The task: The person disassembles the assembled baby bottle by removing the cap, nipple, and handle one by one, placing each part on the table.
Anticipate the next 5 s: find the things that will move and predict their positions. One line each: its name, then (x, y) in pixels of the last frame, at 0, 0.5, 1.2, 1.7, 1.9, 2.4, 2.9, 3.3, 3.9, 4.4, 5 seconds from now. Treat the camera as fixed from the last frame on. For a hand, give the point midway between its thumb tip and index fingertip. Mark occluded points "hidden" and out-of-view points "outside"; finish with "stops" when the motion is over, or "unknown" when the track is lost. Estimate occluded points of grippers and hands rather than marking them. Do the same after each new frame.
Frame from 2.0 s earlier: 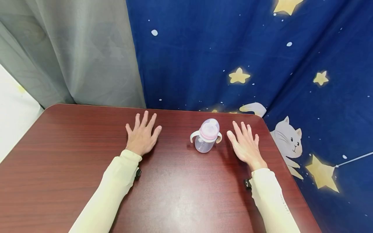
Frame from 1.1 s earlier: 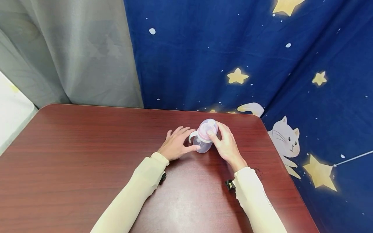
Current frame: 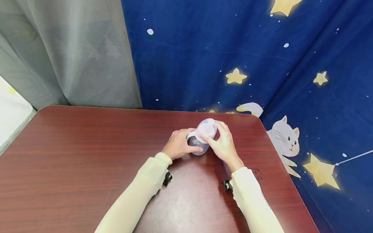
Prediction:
clear baby bottle body: (198, 146) (195, 144) (195, 148) (189, 146) (187, 145) (184, 138) stops
clear dome bottle cap: (208, 127) (211, 127) (214, 124) (218, 125) (220, 122) (216, 127) (209, 138) (204, 146) (201, 151) (201, 153) (200, 155)
pink nipple ring with straw: (204, 133) (204, 133) (203, 135) (200, 133) (198, 132) (192, 122) (189, 118) (190, 119) (190, 118) (191, 119) (193, 120)
white bottle handle ring: (196, 136) (195, 134) (195, 138) (191, 136) (189, 136) (185, 129) (184, 127) (185, 128) stops
left hand: (197, 141) (196, 141) (194, 144) (190, 142) (187, 141) (182, 133) (182, 129) (184, 130) stops
right hand: (203, 128) (204, 128) (208, 126) (212, 126) (214, 125) (211, 129) (205, 140) (199, 147) (197, 152) (197, 153) (199, 137)

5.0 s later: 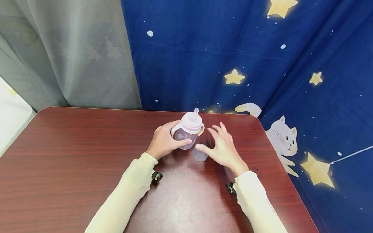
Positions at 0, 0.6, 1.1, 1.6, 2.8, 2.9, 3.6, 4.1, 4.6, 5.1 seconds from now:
clear baby bottle body: (185, 138) (185, 139) (187, 141) (189, 144) (188, 142) (188, 142) (187, 145) stops
pink nipple ring with straw: (192, 121) (198, 126) (199, 127) (199, 129) (198, 127) (198, 127) (197, 131) stops
white bottle handle ring: (186, 129) (185, 131) (186, 133) (186, 135) (184, 137) stops
left hand: (185, 132) (188, 135) (189, 138) (190, 140) (190, 138) (190, 138) (190, 141) stops
right hand: (199, 137) (195, 126) (195, 127) (193, 129) (192, 127) (192, 127) (189, 131) (192, 129) (190, 131) (188, 133)

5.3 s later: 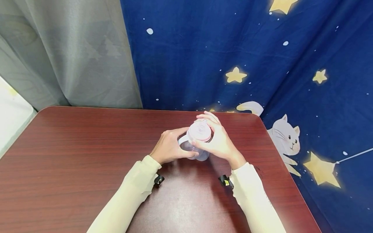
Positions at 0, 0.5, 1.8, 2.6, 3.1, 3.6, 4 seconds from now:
clear baby bottle body: (189, 147) (187, 141) (188, 144) (187, 142) (183, 140) (183, 134) (183, 133)
pink nipple ring with straw: (200, 131) (198, 126) (199, 128) (199, 127) (196, 123) (204, 115) (209, 111)
left hand: (193, 143) (189, 137) (191, 139) (189, 138) (185, 136) (181, 135) (180, 134)
right hand: (190, 133) (194, 126) (193, 128) (194, 126) (189, 124) (196, 113) (201, 109)

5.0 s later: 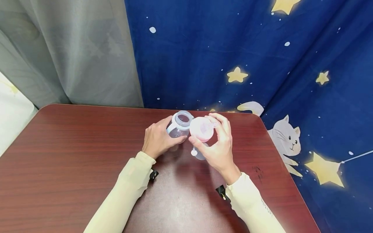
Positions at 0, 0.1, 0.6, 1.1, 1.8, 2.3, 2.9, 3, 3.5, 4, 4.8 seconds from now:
pink nipple ring with straw: (202, 129) (199, 130) (192, 140) (189, 141) (187, 142) (187, 145) (188, 146) stops
white bottle handle ring: (178, 125) (177, 123) (174, 122) (172, 120) (174, 122) (175, 123) (176, 124) (176, 124) (179, 126) (183, 131) (192, 126)
left hand: (177, 128) (177, 127) (173, 124) (171, 123) (173, 124) (174, 125) (175, 125) (175, 125) (177, 128) (181, 133) (179, 134)
right hand: (194, 128) (191, 130) (185, 143) (183, 143) (184, 144) (183, 148) (184, 147) (184, 142) (184, 124) (182, 129) (191, 122)

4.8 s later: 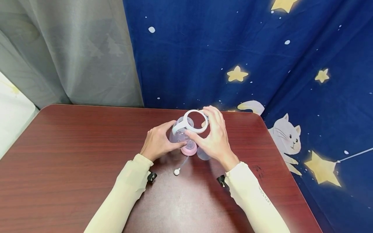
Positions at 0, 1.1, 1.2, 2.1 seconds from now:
white bottle handle ring: (191, 126) (197, 158) (197, 161) (197, 164)
right hand: (191, 122) (196, 157) (197, 160) (197, 167)

